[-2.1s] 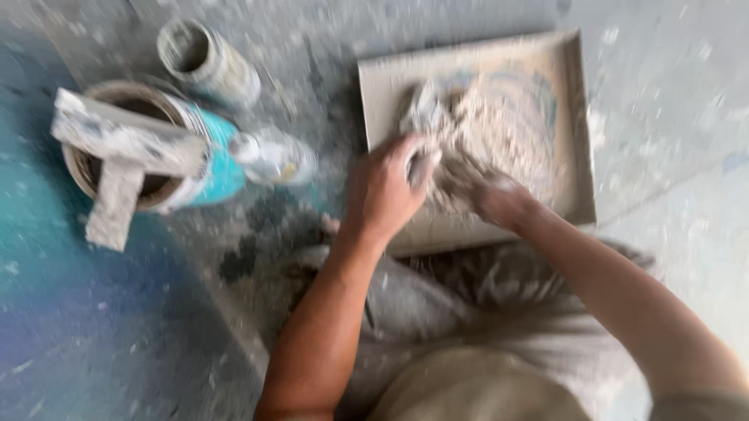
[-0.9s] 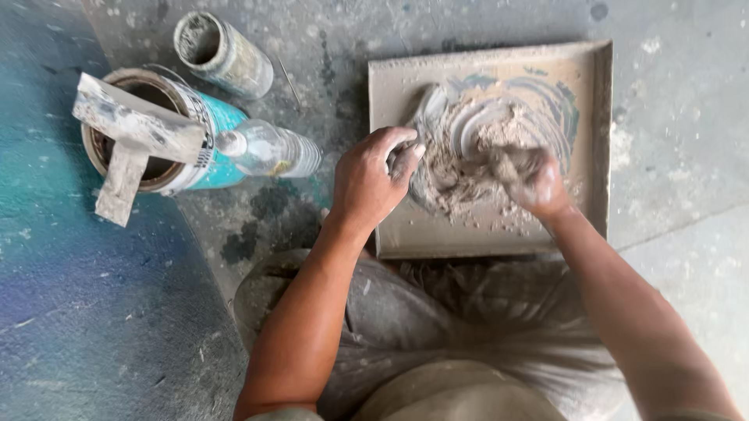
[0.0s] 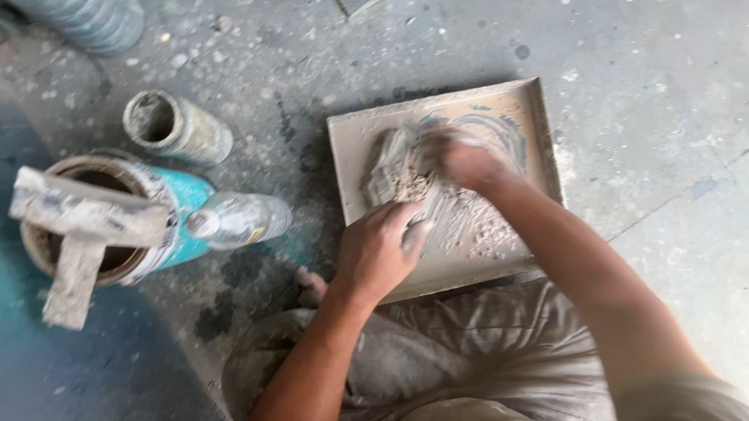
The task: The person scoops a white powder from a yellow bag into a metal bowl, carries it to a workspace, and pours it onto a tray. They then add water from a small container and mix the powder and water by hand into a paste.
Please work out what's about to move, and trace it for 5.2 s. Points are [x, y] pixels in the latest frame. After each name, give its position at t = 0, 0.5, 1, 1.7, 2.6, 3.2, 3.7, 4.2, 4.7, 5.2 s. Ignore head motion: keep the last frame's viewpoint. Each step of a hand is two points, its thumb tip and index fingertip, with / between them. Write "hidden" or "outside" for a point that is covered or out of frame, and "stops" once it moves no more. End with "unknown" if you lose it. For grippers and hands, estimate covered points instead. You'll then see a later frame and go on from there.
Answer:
lump of grey-beige paste: [435, 185] [444, 178] [436, 184] [449, 173] [445, 177] [438, 191] [449, 182] [441, 168] [438, 169] [445, 177]
left hand: [422, 221]/[419, 202] [430, 233]/[425, 215] [398, 195]/[390, 178] [399, 202]/[394, 185] [387, 190]/[376, 173] [381, 192]/[373, 174] [407, 196]/[398, 181] [388, 175]/[381, 160] [374, 173]/[365, 157] [343, 219]/[337, 197]
right hand: [433, 160]/[430, 148] [506, 202]/[509, 195] [424, 191]/[441, 154] [502, 162]/[498, 156] [489, 176]/[491, 186] [394, 155]/[389, 154] [462, 182]/[462, 184] [445, 209]/[438, 203] [524, 184]/[517, 184] [489, 101]/[499, 97]

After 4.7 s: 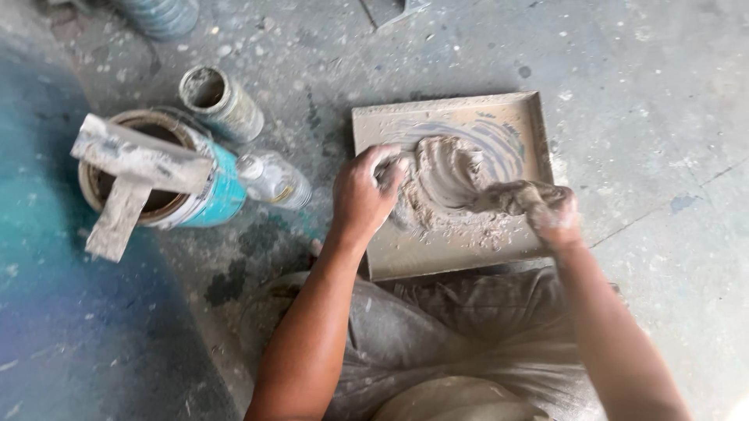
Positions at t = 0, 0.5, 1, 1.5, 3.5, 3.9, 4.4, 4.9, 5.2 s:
lump of grey-beige paste: [451, 178] [454, 188] [458, 184] [457, 180] [452, 185] [446, 191] [454, 206] [447, 185] [451, 185]
left hand: [404, 163]/[397, 149] [384, 190]/[379, 172] [339, 187]/[336, 168] [359, 158]/[357, 141] [411, 187]/[411, 158] [408, 201]/[405, 174] [408, 193]/[402, 169] [381, 164]/[372, 144] [375, 149]/[364, 130]
right hand: [529, 195]/[523, 195] [499, 122]/[507, 119] [377, 144]/[384, 138] [369, 176]/[363, 166] [437, 266]/[413, 258] [364, 217]/[360, 200] [485, 174]/[494, 166] [469, 167]/[468, 179] [506, 156]/[512, 160]

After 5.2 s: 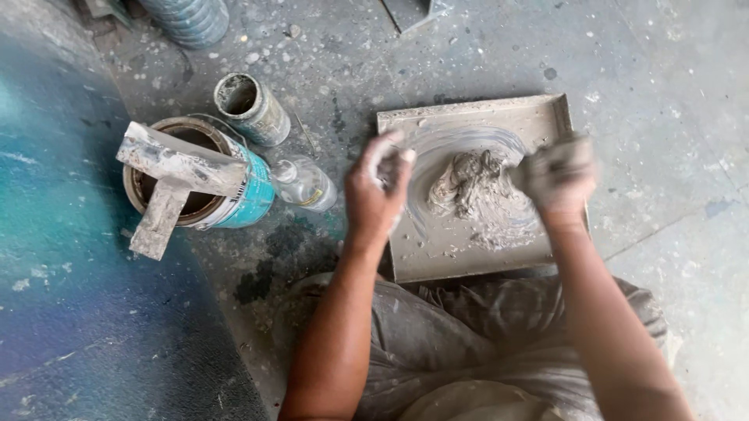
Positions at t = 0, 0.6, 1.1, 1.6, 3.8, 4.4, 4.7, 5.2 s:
lump of grey-beige paste: [477, 187] [489, 192] [487, 190] [484, 186] [481, 177] [476, 179] [493, 198] [489, 183]
left hand: [408, 152]/[397, 133] [400, 190]/[389, 169] [429, 169]/[419, 147] [411, 158]/[402, 140] [429, 165]/[418, 141] [455, 188]/[451, 162] [443, 179]/[436, 152] [445, 175]/[438, 151]
right hand: [534, 157]/[540, 162] [402, 161]/[394, 132] [403, 177]/[416, 149] [462, 229]/[447, 217] [499, 191]/[489, 182] [418, 204]/[408, 186] [477, 161]/[496, 148] [538, 152]/[533, 158]

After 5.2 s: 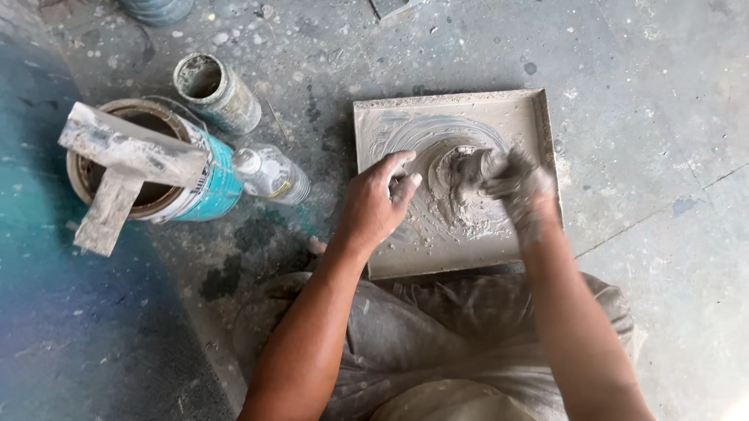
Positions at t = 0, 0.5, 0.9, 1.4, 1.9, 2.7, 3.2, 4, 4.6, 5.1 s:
lump of grey-beige paste: [466, 184] [468, 189] [452, 190] [444, 185] [462, 183] [458, 177] [458, 178] [452, 183] [456, 187] [466, 179]
left hand: [420, 177]/[413, 151] [422, 182]/[413, 162] [400, 157]/[388, 141] [380, 154]/[371, 133] [402, 152]/[392, 130] [416, 160]/[405, 135] [413, 180]/[404, 152] [402, 167]/[390, 142] [396, 151]/[382, 125] [408, 147]/[397, 121]
right hand: [514, 154]/[509, 159] [513, 167]/[518, 160] [428, 136]/[422, 126] [451, 143]/[459, 118] [427, 249]/[420, 231] [483, 154]/[488, 155] [489, 178]/[493, 166] [466, 197]/[457, 181] [398, 232]/[392, 204] [499, 172]/[488, 164]

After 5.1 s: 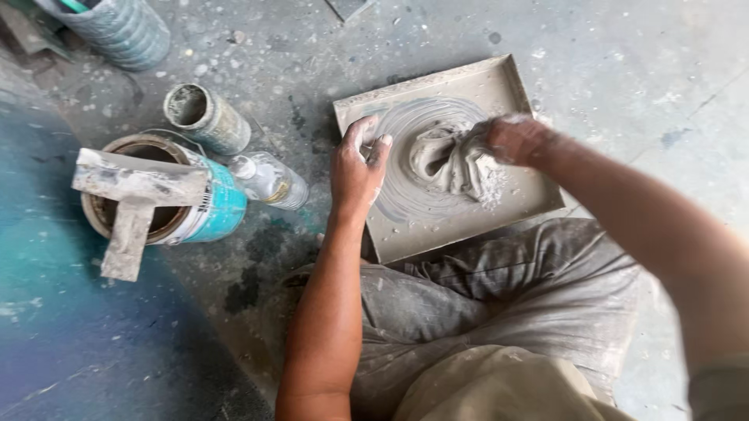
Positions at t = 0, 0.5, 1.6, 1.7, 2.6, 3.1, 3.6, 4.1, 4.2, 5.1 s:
lump of grey-beige paste: [454, 160] [447, 159] [450, 157] [451, 160] [453, 142] [434, 137] [435, 150] [441, 146] [439, 142] [439, 131]
left hand: [389, 138]/[374, 116] [396, 143]/[381, 119] [406, 152]/[394, 127] [406, 152]/[394, 127] [404, 159]/[390, 131] [392, 146]/[377, 120] [392, 143]/[375, 116] [398, 140]/[382, 111] [398, 139]/[382, 110] [405, 150]/[391, 122]
right hand: [483, 147]/[472, 142] [462, 140]/[476, 145] [487, 163]/[493, 164] [490, 183]/[506, 192] [497, 133]/[497, 132] [420, 134]/[412, 129] [422, 125]/[446, 113] [460, 198]/[448, 198] [475, 187]/[459, 182] [477, 127]/[475, 122]

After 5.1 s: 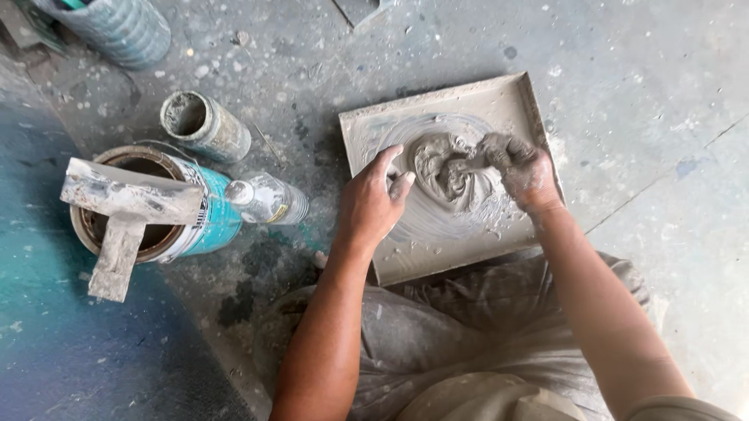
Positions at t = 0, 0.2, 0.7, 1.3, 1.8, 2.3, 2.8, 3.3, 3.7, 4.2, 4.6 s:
lump of grey-beige paste: [451, 171] [452, 171] [451, 167] [446, 151] [438, 173] [440, 165] stops
left hand: [412, 176]/[399, 145] [409, 177]/[395, 147] [407, 188]/[394, 157] [403, 185]/[390, 151] [403, 207]/[392, 171] [404, 219]/[393, 183] [420, 216]/[413, 178] [423, 220]/[416, 182] [424, 200]/[415, 165] [423, 212]/[415, 178] [423, 216]/[414, 179]
right hand: [488, 152]/[486, 146] [483, 155]/[482, 154] [523, 166]/[521, 158] [440, 176]/[433, 159] [467, 134]/[453, 122] [476, 131]/[482, 122] [488, 155]/[505, 137] [512, 197]/[522, 185] [525, 216]/[527, 206] [515, 163]/[517, 150] [474, 143]/[472, 131]

